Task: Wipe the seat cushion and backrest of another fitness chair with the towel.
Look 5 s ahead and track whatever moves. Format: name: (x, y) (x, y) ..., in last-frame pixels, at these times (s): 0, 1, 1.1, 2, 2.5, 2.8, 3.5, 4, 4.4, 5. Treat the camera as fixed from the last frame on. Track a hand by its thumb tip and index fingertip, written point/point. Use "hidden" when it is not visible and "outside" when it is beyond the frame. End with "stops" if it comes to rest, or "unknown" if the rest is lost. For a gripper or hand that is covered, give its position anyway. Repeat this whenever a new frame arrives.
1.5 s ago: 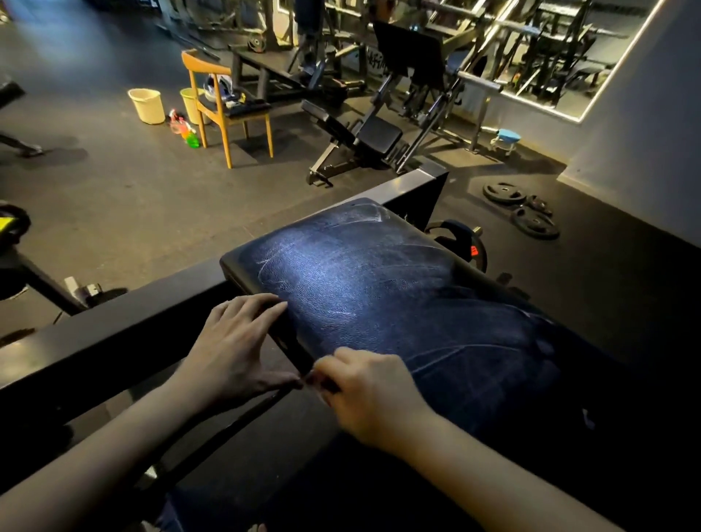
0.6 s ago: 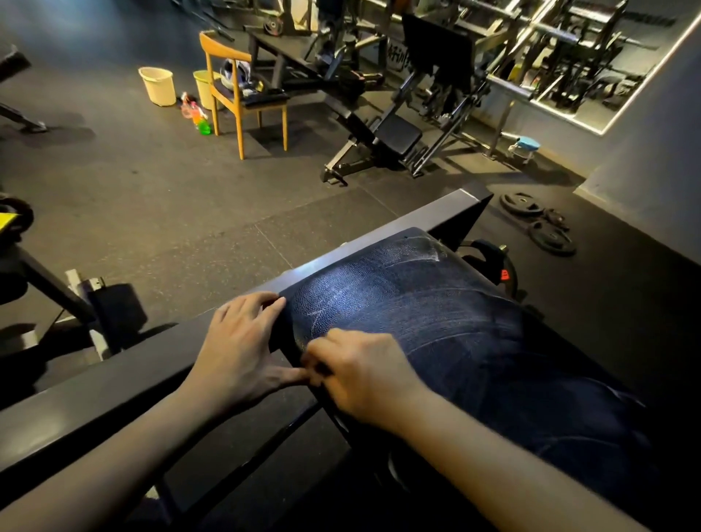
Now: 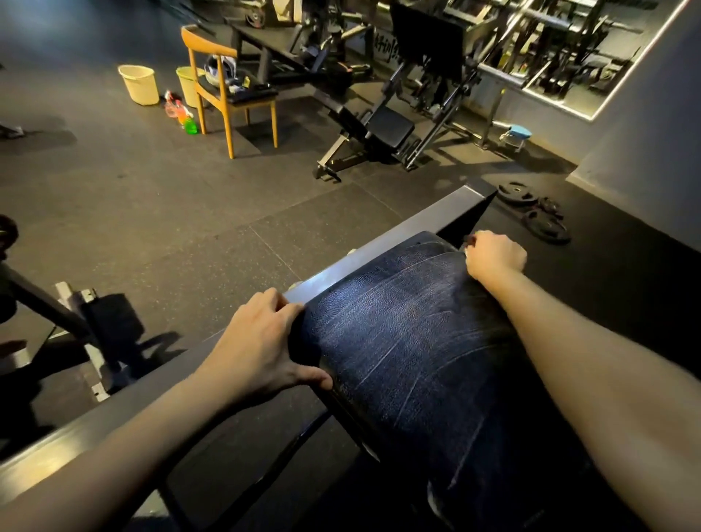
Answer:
small dark red towel: (470, 241) (450, 203) (446, 213) (457, 242) (434, 262) (511, 278) (631, 380) outside (669, 463) outside
left hand: (336, 390)/(312, 317) (336, 383)/(308, 315) (335, 384)/(307, 315) (331, 383)/(307, 315) (381, 330)/(345, 289) (383, 304)/(364, 287) (503, 374)/(486, 354) (546, 396)/(524, 367) (543, 399)/(519, 373) (513, 463)/(505, 434)
right hand: (472, 245)/(480, 242) (449, 210)/(453, 200) (451, 223)/(450, 211) (441, 248)/(448, 245) (451, 291)/(436, 268) (502, 292)/(512, 282) (616, 390)/(633, 399) outside (668, 477)/(671, 470) outside

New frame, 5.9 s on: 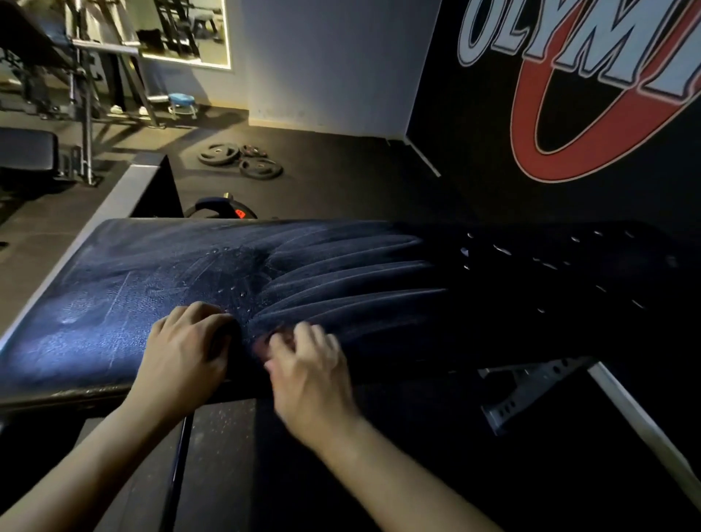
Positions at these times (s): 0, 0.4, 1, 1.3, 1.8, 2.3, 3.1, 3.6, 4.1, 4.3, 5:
small dark red towel: (269, 344) (334, 322) (251, 332) (431, 302) (508, 293) (520, 269) (447, 252) (447, 231) (444, 229) (417, 269) (466, 223)
left hand: (227, 347)/(234, 334) (184, 370)/(190, 350) (174, 380)/(168, 359) (298, 351)/(289, 330) (409, 320)/(396, 303) (452, 298)/(411, 288) (435, 302)/(401, 283) (432, 304)/(404, 285) stops
right hand: (274, 359)/(281, 346) (334, 338)/(345, 332) (253, 349)/(264, 336) (438, 316)/(441, 304) (518, 303)/(517, 299) (528, 276)/(527, 272) (455, 258)/(448, 256) (454, 236)/(450, 234) (451, 233)/(448, 232) (430, 280)/(425, 276) (474, 228)/(471, 228)

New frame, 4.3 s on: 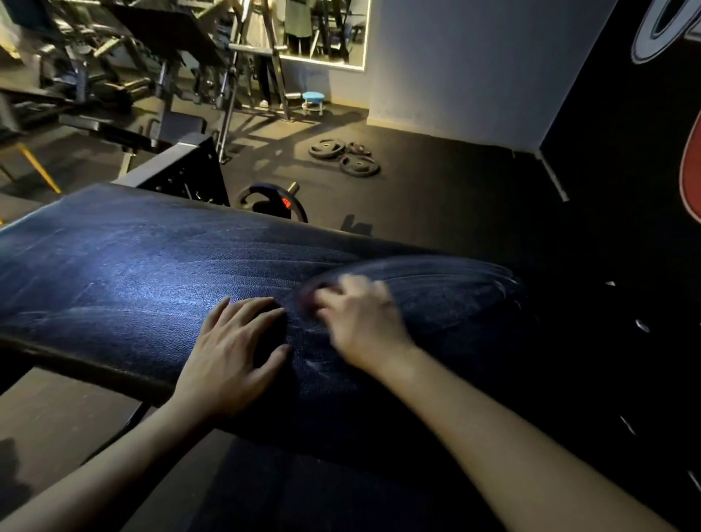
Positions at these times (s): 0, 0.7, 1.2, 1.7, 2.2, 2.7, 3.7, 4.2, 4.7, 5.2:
small dark red towel: (315, 297) (447, 256) (365, 329) (408, 393) (388, 381) (381, 378) (359, 285) (335, 238) (311, 234) (317, 230)
left hand: (288, 346)/(286, 317) (286, 343)/(286, 316) (272, 341)/(282, 318) (287, 357)/(292, 337) (307, 380)/(325, 354) (245, 399)/(258, 362) (151, 395)/(139, 355) (147, 365)/(142, 343) stops
right hand: (327, 315)/(326, 309) (454, 266)/(455, 265) (374, 349)/(377, 340) (411, 414)/(418, 397) (389, 400)/(394, 383) (385, 398)/(393, 383) (360, 290)/(368, 284) (334, 239)/(339, 233) (311, 237)/(315, 230) (316, 234)/(320, 230)

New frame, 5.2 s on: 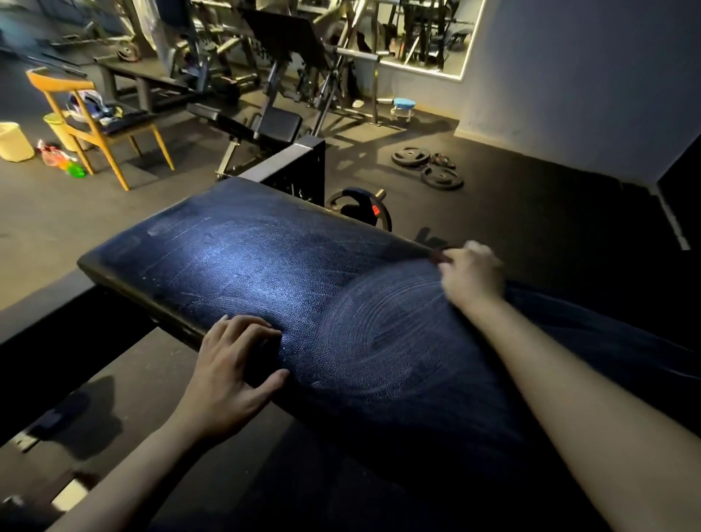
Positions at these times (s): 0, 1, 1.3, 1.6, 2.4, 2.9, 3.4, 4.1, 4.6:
small dark red towel: (441, 257) (537, 320) (420, 409) (550, 292) (496, 475) (529, 482) (553, 493) (685, 401) (614, 458)
left hand: (290, 369)/(281, 344) (347, 435)/(312, 387) (364, 427)/(307, 382) (425, 440)/(333, 392) (410, 447)/(347, 411) (533, 528)/(404, 428) outside/(401, 431) (510, 528)/(401, 441) (504, 528)/(404, 444)
right hand: (442, 261)/(443, 257) (541, 325)/(541, 314) (435, 437)/(418, 414) (554, 292)/(549, 280) (528, 514)/(504, 492) (557, 519)/(524, 491) outside/(556, 508) outside/(692, 390) (638, 488)/(620, 461)

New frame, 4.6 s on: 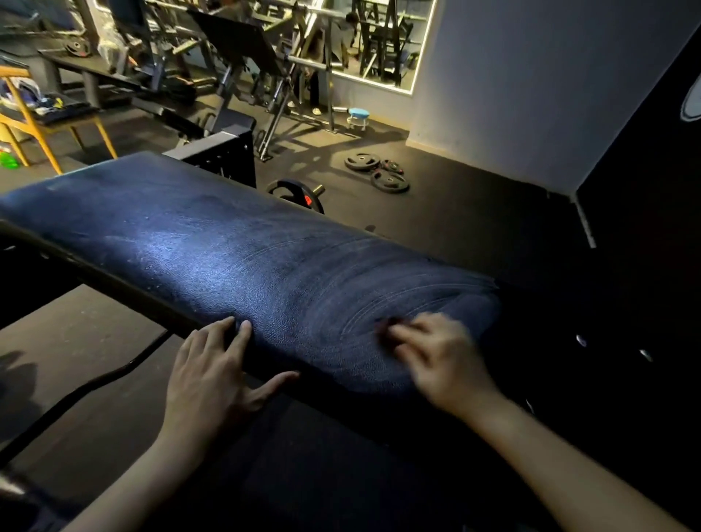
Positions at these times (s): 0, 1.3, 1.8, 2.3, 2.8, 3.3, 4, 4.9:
small dark red towel: (390, 332) (311, 305) (248, 282) (210, 264) (228, 270) (211, 256) (232, 228) (306, 258)
left hand: (293, 373)/(242, 335) (270, 343)/(259, 316) (256, 285)/(228, 280) (192, 261)/(187, 258) (166, 286)/(158, 272) (109, 285)/(92, 264) (123, 274)/(123, 263) (171, 272)/(172, 262)
right hand: (402, 350)/(395, 335) (313, 307)/(310, 284) (263, 287)/(256, 268) (233, 253)/(227, 239) (200, 281)/(233, 251) (195, 274)/(199, 251) (184, 243)/(227, 219) (291, 269)/(306, 252)

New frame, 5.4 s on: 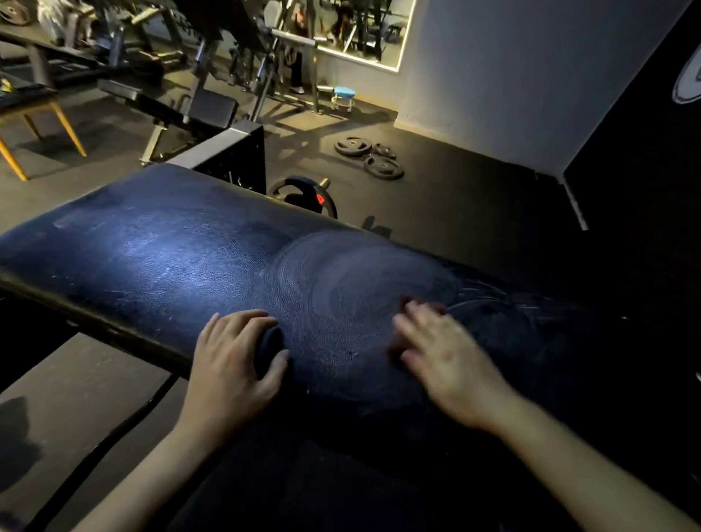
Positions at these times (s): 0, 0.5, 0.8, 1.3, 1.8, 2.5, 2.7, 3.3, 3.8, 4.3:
small dark red towel: (417, 328) (458, 356) (421, 284) (485, 300) (541, 308) (487, 397) (603, 401) (594, 360) (542, 349) (535, 314)
left hand: (287, 354)/(277, 333) (327, 364)/(315, 343) (347, 378)/(330, 353) (406, 421)/(370, 393) (404, 423)/(360, 400) (402, 420)/(360, 399) (406, 423)/(360, 401) (407, 425)/(362, 401) (404, 426)/(362, 404) (411, 426)/(363, 400)
right hand: (404, 350)/(400, 315) (446, 384)/(443, 342) (395, 291)/(401, 264) (459, 305)/(462, 279) (514, 308)/(517, 287) (485, 431)/(462, 381) (606, 420)/(581, 371) (589, 364)/(581, 329) (529, 353)/(514, 320) (519, 314)/(511, 290)

